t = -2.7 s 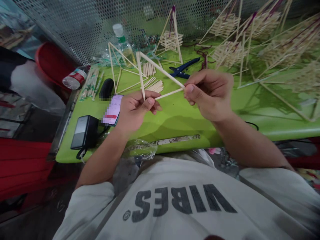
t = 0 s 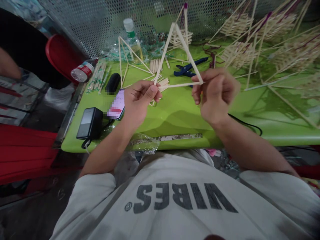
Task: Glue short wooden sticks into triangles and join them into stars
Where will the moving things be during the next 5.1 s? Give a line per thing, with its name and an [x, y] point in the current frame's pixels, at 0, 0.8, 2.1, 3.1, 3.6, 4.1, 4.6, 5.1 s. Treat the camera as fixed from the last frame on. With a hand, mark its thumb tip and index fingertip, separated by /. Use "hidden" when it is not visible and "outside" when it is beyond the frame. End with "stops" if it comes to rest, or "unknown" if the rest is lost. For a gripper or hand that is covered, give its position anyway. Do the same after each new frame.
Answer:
wooden stick triangle: [177, 64] [199, 93] [195, 94] [173, 61] [166, 65] [170, 65] [156, 55] [158, 56]
blue hot glue gun: [195, 79] [195, 79] [195, 79] [195, 79] [195, 79] [195, 79] [195, 79] [205, 89]
left hand: [157, 85]/[159, 88] [174, 104]/[171, 106] [171, 104]/[168, 106] [159, 81]/[156, 92] [155, 84]/[156, 92] [159, 87]/[159, 92] [148, 78]/[147, 85] [145, 75]/[147, 85]
right hand: [212, 73]/[194, 83] [173, 107]/[173, 101] [171, 109]/[169, 103] [162, 106]/[166, 96] [162, 106]/[162, 106] [163, 109]/[171, 112] [190, 113]/[191, 110] [204, 98]/[210, 88]

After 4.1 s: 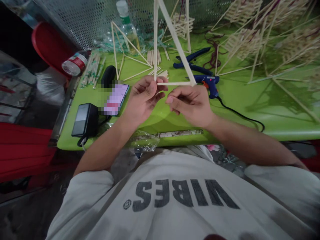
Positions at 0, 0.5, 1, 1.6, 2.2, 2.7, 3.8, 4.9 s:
wooden stick triangle: [170, 55] [154, 42] [155, 43] [154, 40] [157, 38] [159, 41] [152, 36] [154, 36]
blue hot glue gun: [209, 83] [209, 83] [207, 82] [246, 82] [247, 85] stops
left hand: [157, 79]/[158, 86] [144, 69]/[144, 78] [141, 66]/[144, 78] [141, 67]/[141, 77] [143, 68]/[139, 79] [143, 68]/[141, 80] [140, 66]/[140, 77] [142, 66]/[139, 77]
right hand: [161, 104]/[170, 108] [190, 109]/[192, 105] [204, 93]/[211, 81] [250, 89]/[254, 93] [184, 118]/[182, 95] [187, 130]/[183, 103] [176, 117]/[172, 108] [167, 91]/[169, 94]

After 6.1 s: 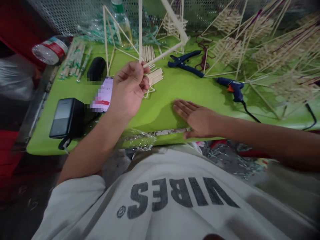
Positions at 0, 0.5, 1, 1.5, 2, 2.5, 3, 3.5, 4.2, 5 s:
wooden stick triangle: [159, 31] [162, 30] [171, 40] [176, 45] [176, 52] [182, 66] [182, 69] [163, 50] [143, 63] [149, 74]
left hand: [141, 59]/[140, 72] [146, 58]/[142, 73] [152, 62]/[147, 75] [157, 68]/[152, 78] [159, 72]/[153, 83] [165, 77]/[158, 87] [166, 81]/[160, 85] [148, 66]/[145, 74] [131, 73]/[132, 76] [138, 74]/[135, 80]
right hand: [180, 137]/[173, 108] [191, 130]/[188, 113] [216, 135]/[226, 142] [189, 113]/[186, 114] [189, 105]/[182, 109] [188, 109]/[182, 111] [182, 103]/[176, 104] [182, 104]/[176, 105] [183, 105]/[180, 108] [185, 99]/[178, 101]

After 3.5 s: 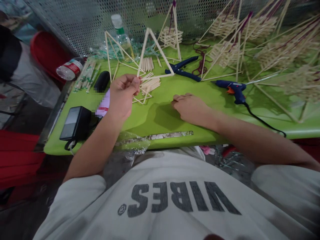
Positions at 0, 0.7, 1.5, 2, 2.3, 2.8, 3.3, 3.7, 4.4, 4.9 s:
wooden stick triangle: [154, 61] [141, 73] [147, 83] [154, 87] [154, 84] [155, 83] [158, 83] [159, 81] stops
left hand: [142, 76]/[140, 82] [132, 82]/[131, 85] [137, 83]/[135, 88] [144, 87]/[138, 92] [143, 85]/[138, 91] [144, 85]/[140, 90] [145, 85]/[141, 91] [146, 83]/[143, 90] stops
right hand: [180, 108]/[174, 109] [181, 109]/[179, 113] [182, 104]/[176, 105] [182, 103]/[177, 106] [183, 97]/[178, 101] [184, 100]/[177, 104] [183, 100]/[177, 102] [193, 132]/[198, 125] [192, 112]/[196, 111] [182, 111]/[184, 114]

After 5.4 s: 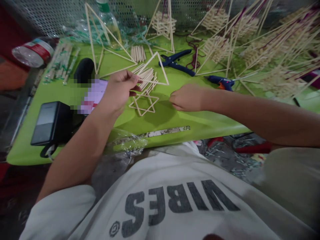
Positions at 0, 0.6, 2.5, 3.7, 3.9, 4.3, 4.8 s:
wooden stick triangle: [154, 72] [154, 72] [154, 70] [155, 70] [153, 69] [147, 66] [151, 70]
six-pointed wooden stick star: [144, 103] [144, 103] [144, 103] [144, 103] [144, 103] [144, 103] [150, 106]
left hand: [140, 75]/[136, 82] [140, 74]/[135, 81] [137, 76]/[135, 81] [138, 74]/[136, 80] [137, 71]/[134, 79] [132, 68]/[130, 77] [134, 74]/[132, 79]

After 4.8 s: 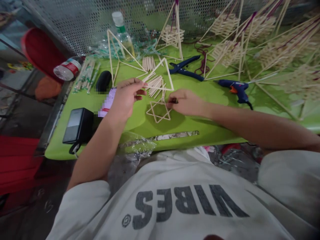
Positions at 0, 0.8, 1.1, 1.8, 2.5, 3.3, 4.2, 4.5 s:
wooden stick triangle: [161, 78] [177, 112] [177, 112] [177, 115] stops
six-pointed wooden stick star: [159, 111] [175, 110] [175, 110] [176, 115] stops
left hand: [145, 82]/[143, 87] [166, 109]/[160, 113] [163, 111]/[160, 114] [164, 112]/[160, 118] [163, 114]/[166, 113] [165, 128]/[166, 119] [166, 123]/[166, 120] [163, 122]/[167, 114]
right hand: [169, 104]/[171, 108] [185, 101]/[185, 104] [185, 99]/[187, 104] [183, 106]/[183, 110] [178, 113]/[177, 115] [184, 119]/[180, 114] [185, 124]/[182, 125] [196, 116]/[192, 113]

